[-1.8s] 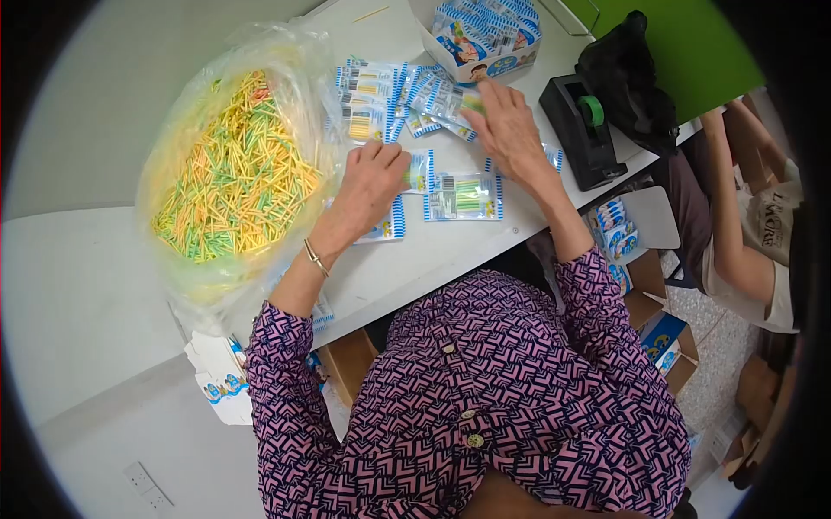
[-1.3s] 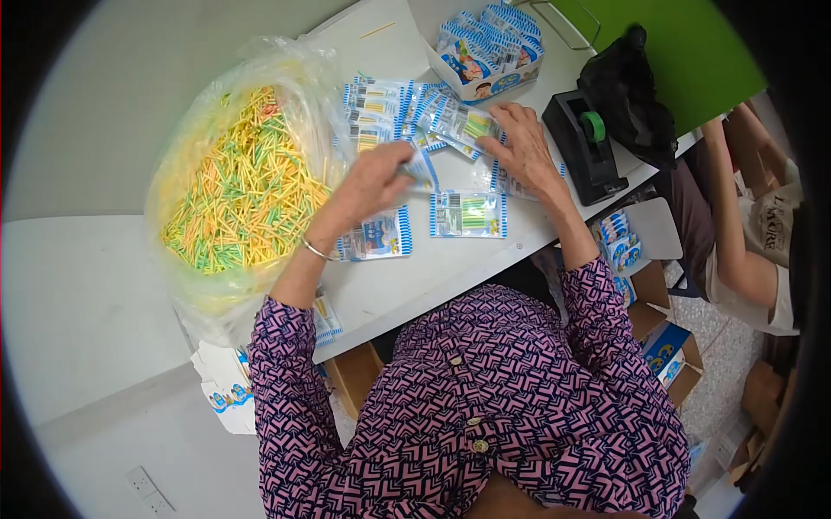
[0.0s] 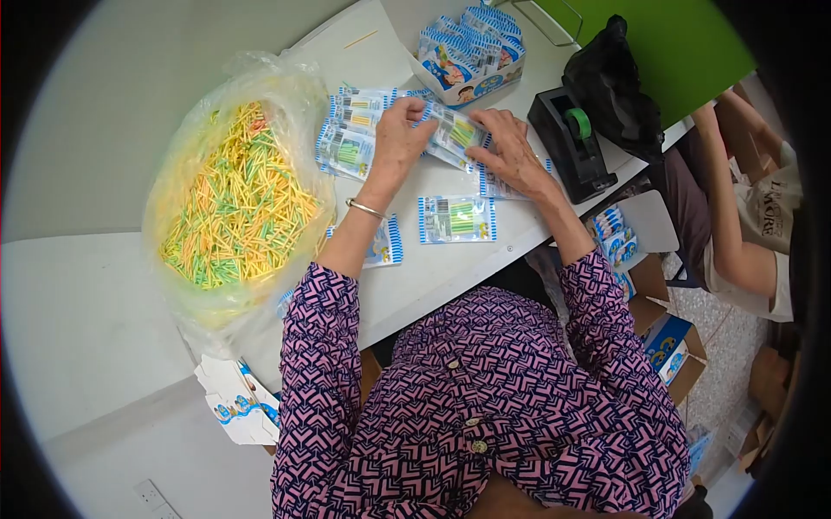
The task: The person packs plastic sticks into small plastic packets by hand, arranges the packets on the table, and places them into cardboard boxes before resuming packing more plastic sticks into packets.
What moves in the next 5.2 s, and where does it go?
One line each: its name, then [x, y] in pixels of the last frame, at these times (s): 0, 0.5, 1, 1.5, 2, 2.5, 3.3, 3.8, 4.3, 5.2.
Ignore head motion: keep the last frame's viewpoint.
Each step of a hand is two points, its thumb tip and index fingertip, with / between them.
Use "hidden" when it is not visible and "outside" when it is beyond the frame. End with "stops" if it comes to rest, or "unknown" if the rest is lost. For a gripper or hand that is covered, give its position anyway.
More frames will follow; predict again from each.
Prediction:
blue-striped packet of green and yellow sticks: [454, 132] [344, 121] stops
blue-striped packet of green sticks: [457, 219] [457, 219] [457, 219] [460, 218] [372, 239] [305, 329] [302, 321] stops
empty blue-striped printed packet: [378, 243] [378, 243] [378, 243] [378, 243] [378, 243] [352, 249] [363, 242] stops
left hand: [434, 123]/[421, 105] [318, 112]/[314, 96] [431, 154]/[429, 133] [451, 218]/[448, 194] [359, 242]/[351, 227] [289, 329]/[295, 322] [329, 413]/[325, 413] [397, 431]/[391, 431] [309, 407]/[302, 400] [437, 320]/[442, 313]
right hand: [469, 155]/[471, 118] [500, 169]/[501, 141] [499, 161]/[502, 149] [502, 168]/[507, 158] [398, 246]/[389, 214] [364, 246]/[357, 217] [329, 328]/[309, 321] [334, 372]/[314, 374] [367, 358]/[355, 351] [601, 299]/[600, 297]

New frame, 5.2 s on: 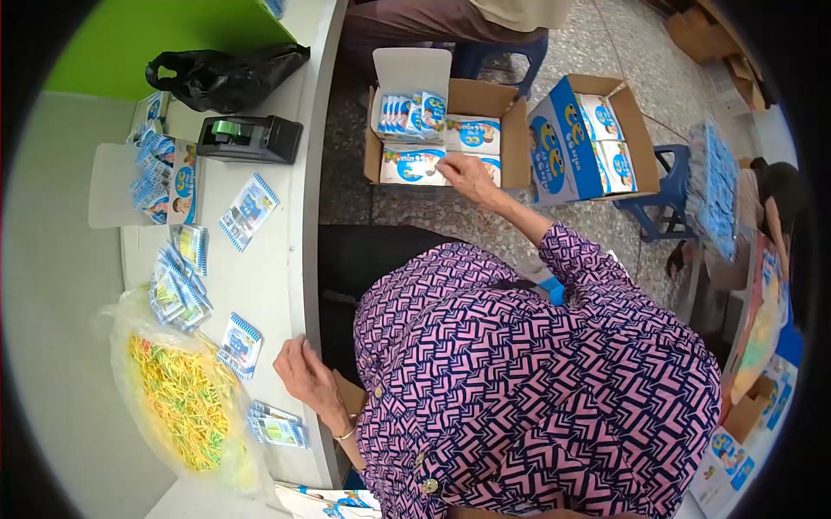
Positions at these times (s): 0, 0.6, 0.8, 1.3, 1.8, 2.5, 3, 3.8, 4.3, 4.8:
left hand: [305, 346]/[300, 339] [299, 339]/[292, 330] [299, 339]/[291, 329] [296, 345]/[286, 339] [259, 441]/[250, 439] [441, 427]/[440, 429] [305, 469]/[295, 471] [372, 433]/[368, 433] [276, 426]/[262, 443] [275, 428]/[269, 427]
right hand: [438, 168]/[441, 168] [402, 154]/[401, 129] [405, 154]/[396, 127] [347, 191]/[342, 174] [230, 369]/[221, 364] [290, 411]/[291, 410] [177, 468]/[197, 473] [224, 501]/[243, 502] [256, 516]/[273, 517] [275, 422]/[266, 411]

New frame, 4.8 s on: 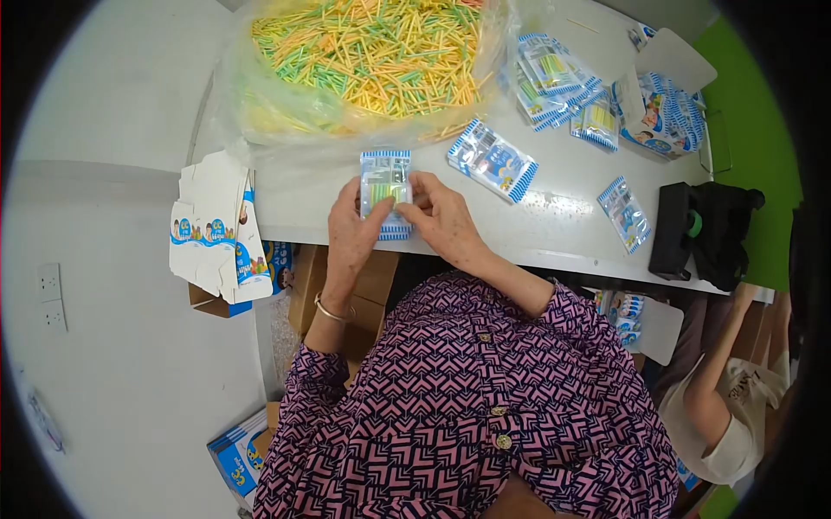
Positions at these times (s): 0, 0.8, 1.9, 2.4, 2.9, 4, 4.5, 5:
blue-striped packet of green sticks: [386, 193] [401, 175] hidden hidden hidden hidden hidden hidden
stack of filled blue-striped packets: [386, 195] [402, 177] [542, 87] [545, 78] [548, 75] [550, 81] [574, 69] [452, 123]
left hand: [390, 201]/[378, 181] [423, 195]/[379, 146] [547, 84]/[524, 70] [563, 81]/[530, 57] [569, 81]/[510, 49] [576, 86]/[518, 51] [608, 79]/[561, 34] [474, 149]/[413, 43]
right hand: [402, 205]/[409, 186] [425, 180]/[433, 154] [541, 32]/[556, 63] [552, 45]/[551, 53] [561, 48]/[556, 50] [565, 56]/[560, 48] [617, 44]/[591, 34] [517, 69]/[462, 68]

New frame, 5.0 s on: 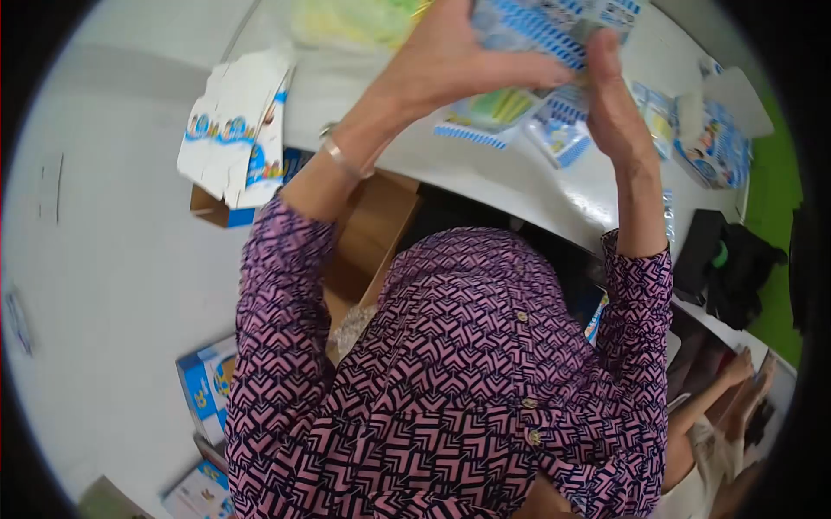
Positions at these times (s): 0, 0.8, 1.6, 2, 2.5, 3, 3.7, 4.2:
stack of filled blue-striped packets: [532, 58] [330, 233] [364, 208] [346, 226] [340, 244] [310, 240] [305, 221] [306, 204]
large open brown cardboard box: [367, 240] [367, 240] [367, 240] [358, 237] [349, 242] [331, 252] [304, 272] [310, 263]
left hand: [565, 75]/outside [335, 232]/[318, 218] [362, 200]/[359, 192] [338, 225]/[335, 217] [331, 238]/[327, 233] [311, 238]/[303, 232] [308, 218]/[292, 212] [315, 207]/[291, 201]
right hand: [611, 31]/[550, 17] [335, 180]/[301, 149] [357, 171]/[327, 152] [385, 198]/[401, 186] [369, 191]/[375, 181] [360, 208]/[361, 209] [367, 210]/[361, 216] [374, 208]/[369, 211]

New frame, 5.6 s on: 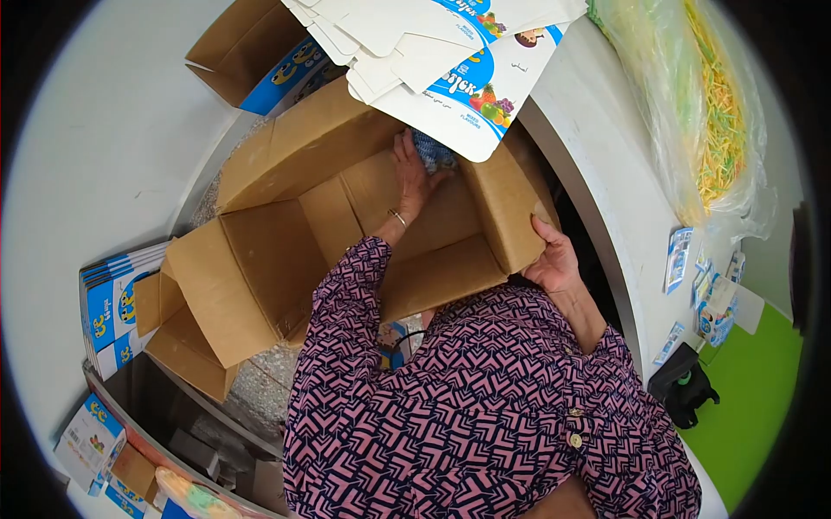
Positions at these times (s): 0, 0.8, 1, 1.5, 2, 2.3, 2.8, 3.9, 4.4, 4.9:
stack of filled blue-striped packets: [432, 151] [431, 167] [436, 165] [436, 165] [436, 165] [436, 165] hidden hidden hidden hidden
bunch of packets of yellow sticks: hidden hidden hidden hidden hidden hidden hidden [726, 315] [708, 292] [708, 288]
blue-striped packet of yellow sticks: hidden hidden hidden hidden hidden hidden hidden [745, 308] [709, 257] [724, 304]
large open brown cardboard box: [377, 221] [374, 214] [375, 211] [374, 210] [343, 195] [344, 198] [350, 197] [627, 320] stops
left hand: [447, 174]/[408, 131] [445, 187]/[404, 137] [433, 218]/[414, 172] [404, 280]/[407, 262] [398, 236]/[397, 227] [405, 211]/[405, 202] [417, 215]/[412, 212] [716, 325]/[717, 315] [705, 257]/[709, 245] [733, 291]/[737, 291]
right hand: [536, 219]/[512, 210] [533, 210]/[512, 201] [537, 205]/[512, 199] [524, 184]/[502, 185] [538, 175]/[517, 184] [538, 182]/[522, 187] [538, 182]/[522, 187] [710, 335]/[708, 324] [700, 302]/[699, 305] [694, 297]/[699, 298]

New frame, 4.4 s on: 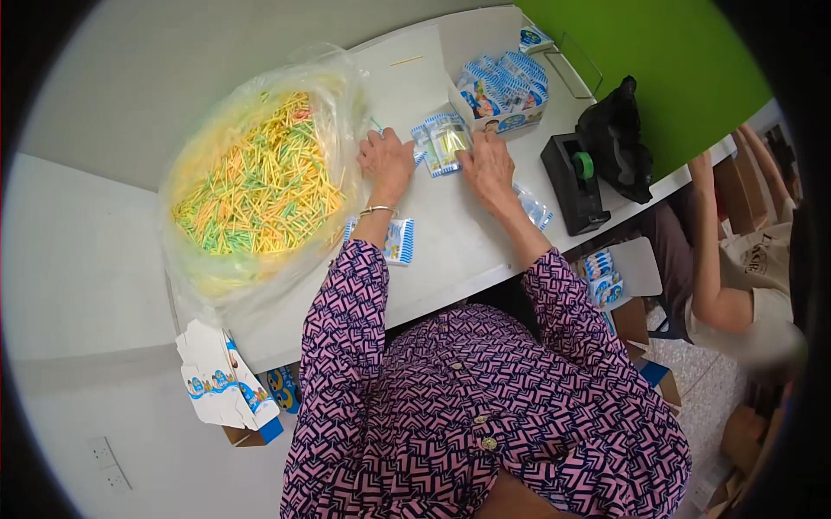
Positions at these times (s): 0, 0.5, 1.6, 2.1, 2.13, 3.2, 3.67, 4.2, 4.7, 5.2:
empty clear blue-striped packet: [530, 208] [530, 208] [530, 208] [530, 208] [530, 208] [530, 208] [530, 208] [515, 207] [477, 210] [418, 208]
bunch of packets of yellow sticks: [444, 141] [436, 147] [442, 160] [437, 149] [437, 149] [474, 91] [481, 97] [471, 90] stops
blue-striped packet of yellow sticks: [400, 148] [424, 147] [443, 157] [442, 146] [442, 146] hidden hidden hidden hidden hidden
left hand: [407, 147]/[392, 143] [412, 124]/[413, 112] [442, 146]/[437, 126] [438, 155]/[436, 115] [436, 157]/[436, 117] [457, 74]/[484, 77] [482, 73]/[502, 69] [469, 88]/[501, 64] [475, 195]/[469, 179] [396, 197]/[396, 196]
right hand: [463, 151]/[475, 143] [455, 164]/[460, 151] [458, 166]/[470, 135] [451, 171]/[451, 156] [451, 170]/[452, 158] [500, 96]/[502, 70] [523, 91]/[526, 73] [530, 171]/[537, 153] [492, 209]/[498, 194] [419, 202]/[421, 200]

